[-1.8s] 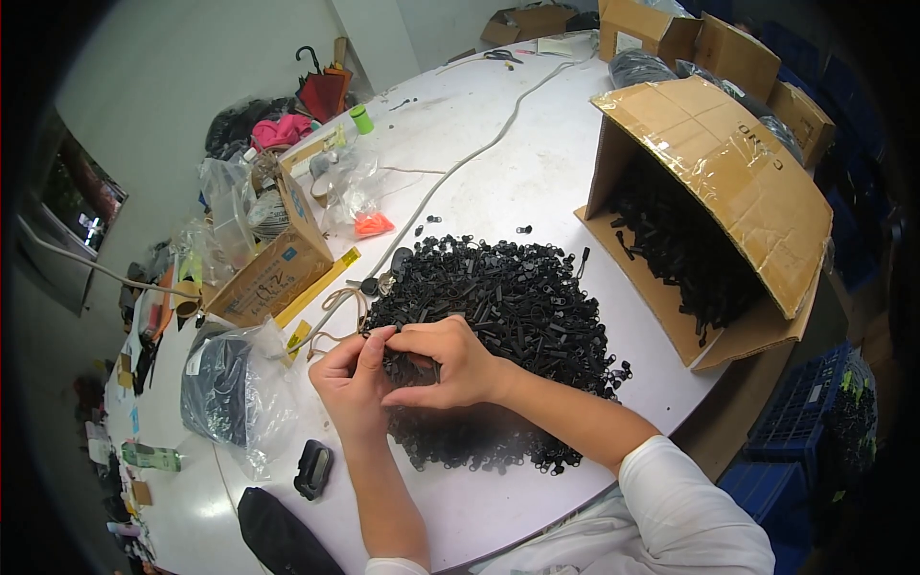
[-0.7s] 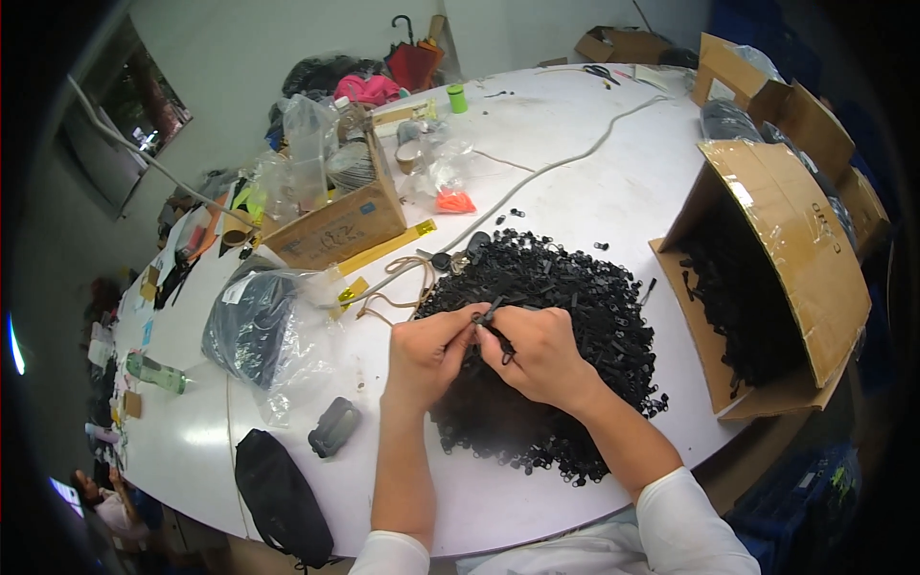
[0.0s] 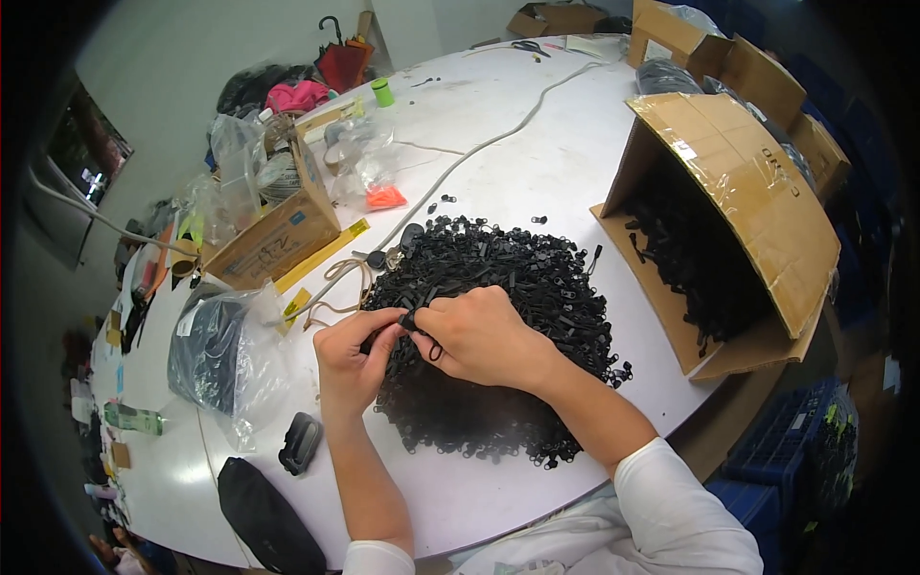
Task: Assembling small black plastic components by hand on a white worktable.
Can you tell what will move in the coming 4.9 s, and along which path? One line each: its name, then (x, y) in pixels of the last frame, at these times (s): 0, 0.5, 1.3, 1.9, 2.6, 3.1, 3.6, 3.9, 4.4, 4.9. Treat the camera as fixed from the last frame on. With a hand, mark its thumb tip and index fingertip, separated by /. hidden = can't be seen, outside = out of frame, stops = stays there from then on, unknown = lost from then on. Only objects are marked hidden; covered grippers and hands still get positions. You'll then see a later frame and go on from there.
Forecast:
black zipper pull with cord loop: (411, 325) (412, 331) (415, 337) (402, 340) (376, 349) hidden hidden hidden hidden hidden
bunch of black corded zipper pulls: hidden hidden hidden hidden hidden (668, 223) (589, 224) (598, 217) (540, 239) (504, 278)
left hand: (395, 325)/(397, 311) (385, 325)/(384, 323) (394, 321)/(391, 332) (373, 319)/(395, 343) (352, 331)/(353, 350) (349, 314)/(343, 306) (378, 330)/(385, 304) (377, 298)/(387, 291) (400, 314)/(401, 303) (423, 315)/(423, 303)
right hand: (421, 337)/(436, 329) (424, 340)/(435, 329) (411, 340)/(433, 336) (418, 349)/(442, 345) (407, 366)/(433, 359) (702, 203)/(676, 194) (593, 189)/(588, 189) (601, 175)/(587, 156) (526, 202)/(512, 210) (483, 251)/(471, 283)

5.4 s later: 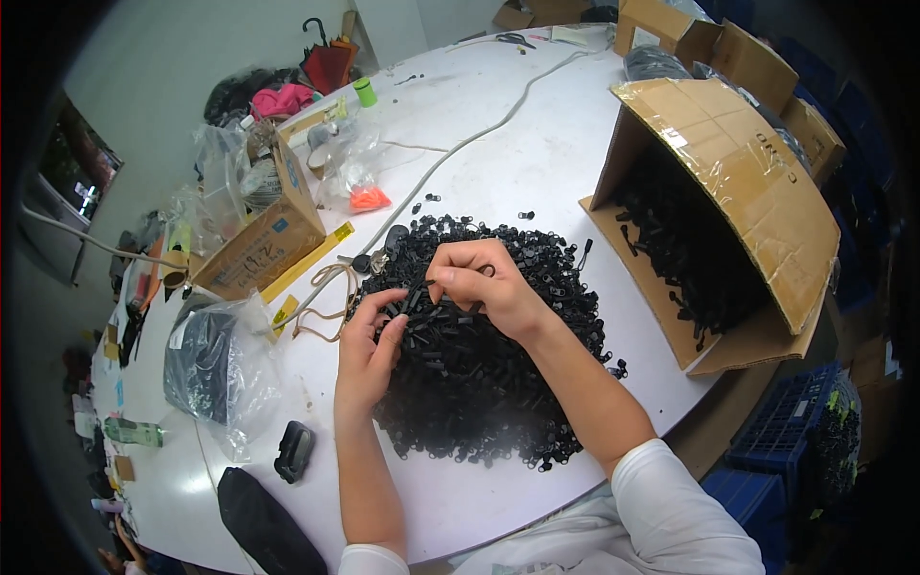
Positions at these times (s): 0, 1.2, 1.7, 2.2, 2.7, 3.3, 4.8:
bunch of black corded zipper pulls: (471, 287) (430, 317) (419, 339) (420, 343) (438, 335) (437, 337) (436, 343)
small black zipper slider: (401, 305) (378, 313) (385, 312) (397, 317) (411, 323) (396, 317) (408, 344)
left hand: (404, 318)/(405, 304) (380, 310)/(370, 329) (382, 306)/(373, 326) (393, 305)/(392, 326) (409, 319)/(415, 338) (392, 316)/(407, 313) (409, 347)/(400, 340)
right hand: (437, 267)/(442, 298) (405, 320)/(409, 313) (395, 332)/(413, 330) (401, 335)/(409, 330) (419, 335)/(419, 325) (409, 344)/(409, 337) (415, 354)/(431, 344)

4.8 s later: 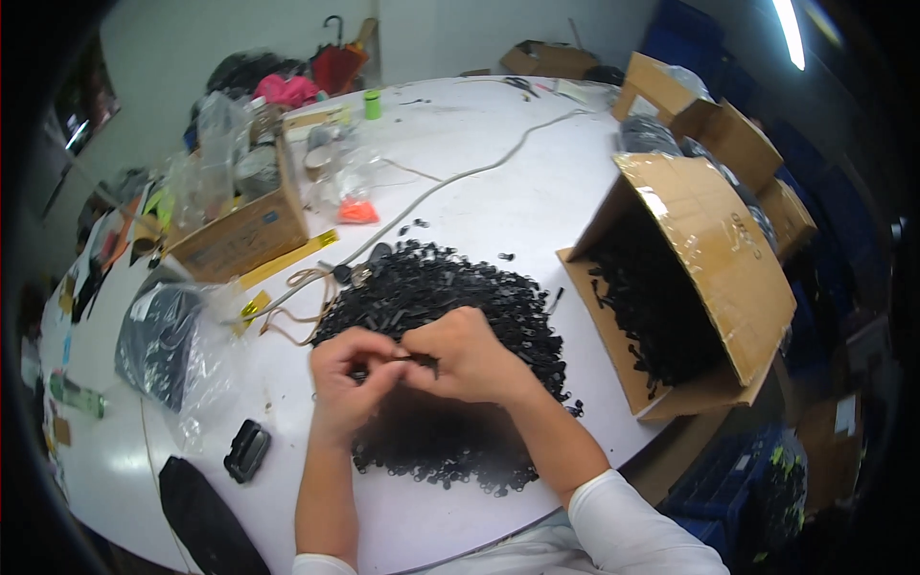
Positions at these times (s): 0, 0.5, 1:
small black zipper slider: (398, 358) (371, 358) (347, 359)
left hand: (398, 361)/(390, 353) (383, 344)/(380, 343) (340, 346)/(331, 351)
right hand: (402, 369)/(418, 362) (408, 359)/(423, 359) (386, 380)/(416, 374)

